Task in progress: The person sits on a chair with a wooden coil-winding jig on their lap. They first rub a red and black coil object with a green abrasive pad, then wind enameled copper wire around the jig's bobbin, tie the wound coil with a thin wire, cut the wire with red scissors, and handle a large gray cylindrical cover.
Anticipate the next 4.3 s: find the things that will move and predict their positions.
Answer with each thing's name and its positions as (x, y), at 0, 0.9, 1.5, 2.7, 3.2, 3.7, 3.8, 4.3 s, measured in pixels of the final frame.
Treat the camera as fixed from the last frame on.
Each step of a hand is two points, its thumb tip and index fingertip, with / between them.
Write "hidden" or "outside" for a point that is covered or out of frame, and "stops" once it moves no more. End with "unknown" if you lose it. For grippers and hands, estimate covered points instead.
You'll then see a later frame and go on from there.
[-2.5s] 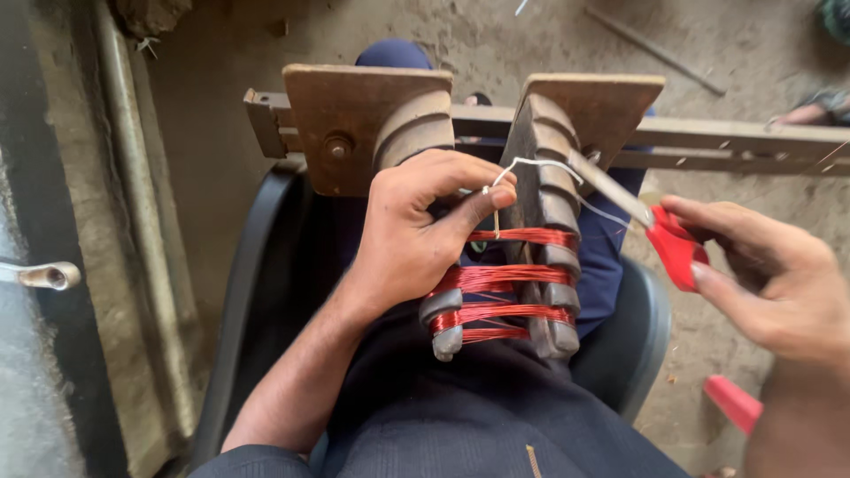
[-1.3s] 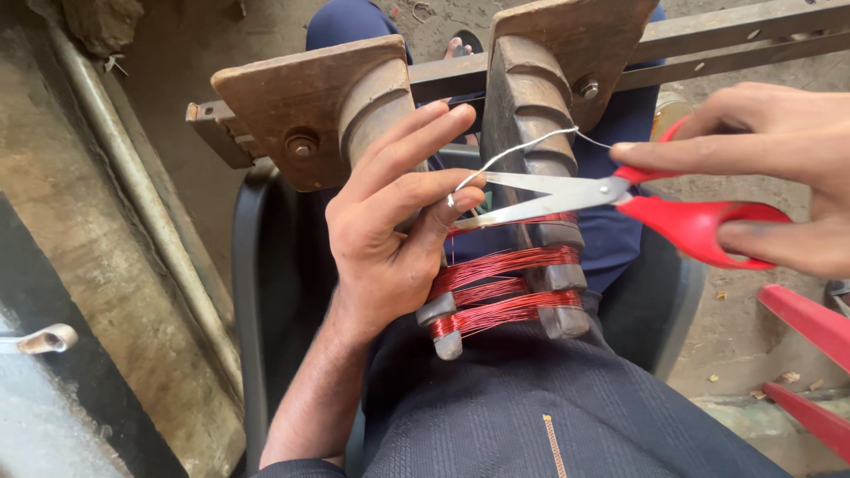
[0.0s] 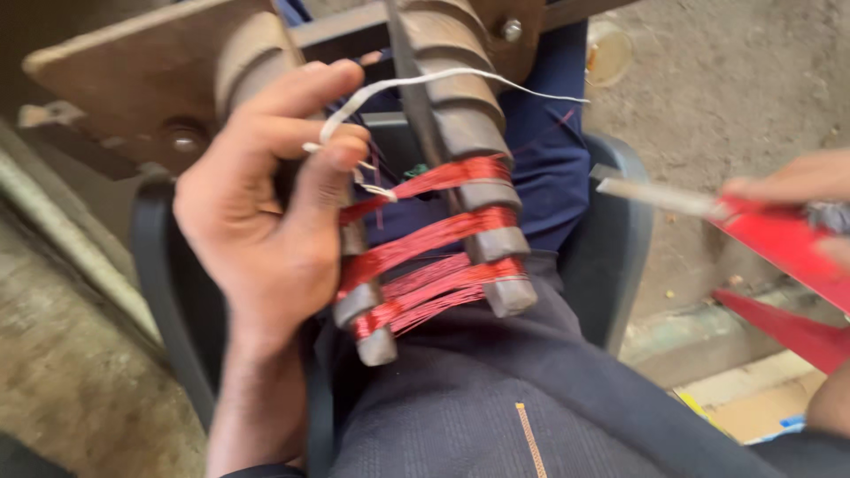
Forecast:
red-handled scissors: (746, 220) (532, 285) stops
white tying string: (438, 76) (438, 75) (485, 56) (425, 186) (520, 28) hidden hidden outside
wooden winding jig with copper coils: (379, 133) (379, 133) (379, 133) (422, 210) (352, 126) (331, 119) (328, 122) (345, 116)
left hand: (348, 144)/(342, 137) (390, 141)/(383, 121) (345, 125)/(230, 65) (401, 239)/(392, 231) (406, 230)/(392, 223) (408, 218)/(393, 208) (406, 216)/(390, 202) (410, 217)/(400, 208)
right hand: (749, 268)/(679, 221) (511, 122)/(464, 29) (500, 35)/(500, 18) (448, 179)/(425, 156) outside unknown

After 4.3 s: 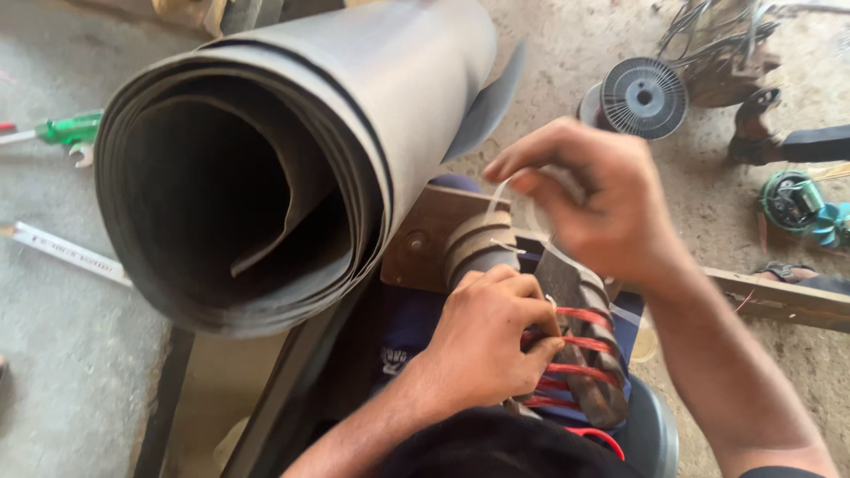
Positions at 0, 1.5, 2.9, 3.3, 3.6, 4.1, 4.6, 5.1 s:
white tying string: (502, 193) (526, 240) (544, 259) (537, 256) stops
large gray sheet roll: (305, 153) (340, 156) outside outside (442, 17) (412, 68) (406, 113) (410, 140)
wooden winding jig with copper coils: (525, 285) (532, 305) (534, 306) (531, 316) (535, 312) (537, 312) (534, 320) (539, 315)
left hand: (554, 347)/(550, 340) (334, 308)/(294, 241) outside (447, 27)/outside (430, 90)/(363, 18) (361, 174)/(336, 156) (310, 219)/(287, 226) (281, 226)/(261, 206)
right hand: (515, 171)/(507, 165) (523, 211)/(521, 210) stops

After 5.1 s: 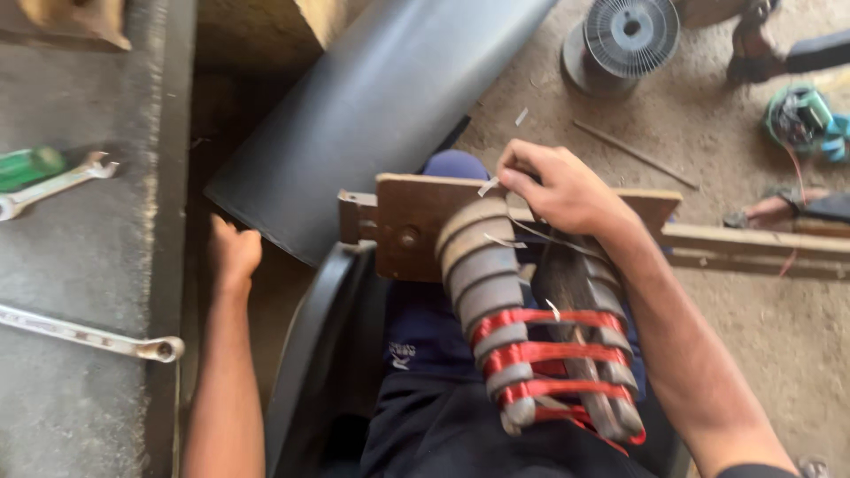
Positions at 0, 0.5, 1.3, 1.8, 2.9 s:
white tying string: (515, 222) (496, 179) (458, 175) (648, 226) (593, 312)
large gray sheet roll: (379, 113) (422, 82) stops
wooden winding jig with copper coils: (531, 279) (513, 237) (488, 252) (490, 258) (503, 268)
left hand: (259, 225)/(235, 207) (444, 242)/(425, 200) (459, 304)/(456, 295) (457, 264)/(450, 290) (520, 345)/(515, 342)
right hand: (502, 178)/(504, 175) (484, 154)/(488, 160) (470, 170)/(467, 171) (732, 176)/(729, 170) (581, 327)/(576, 309)

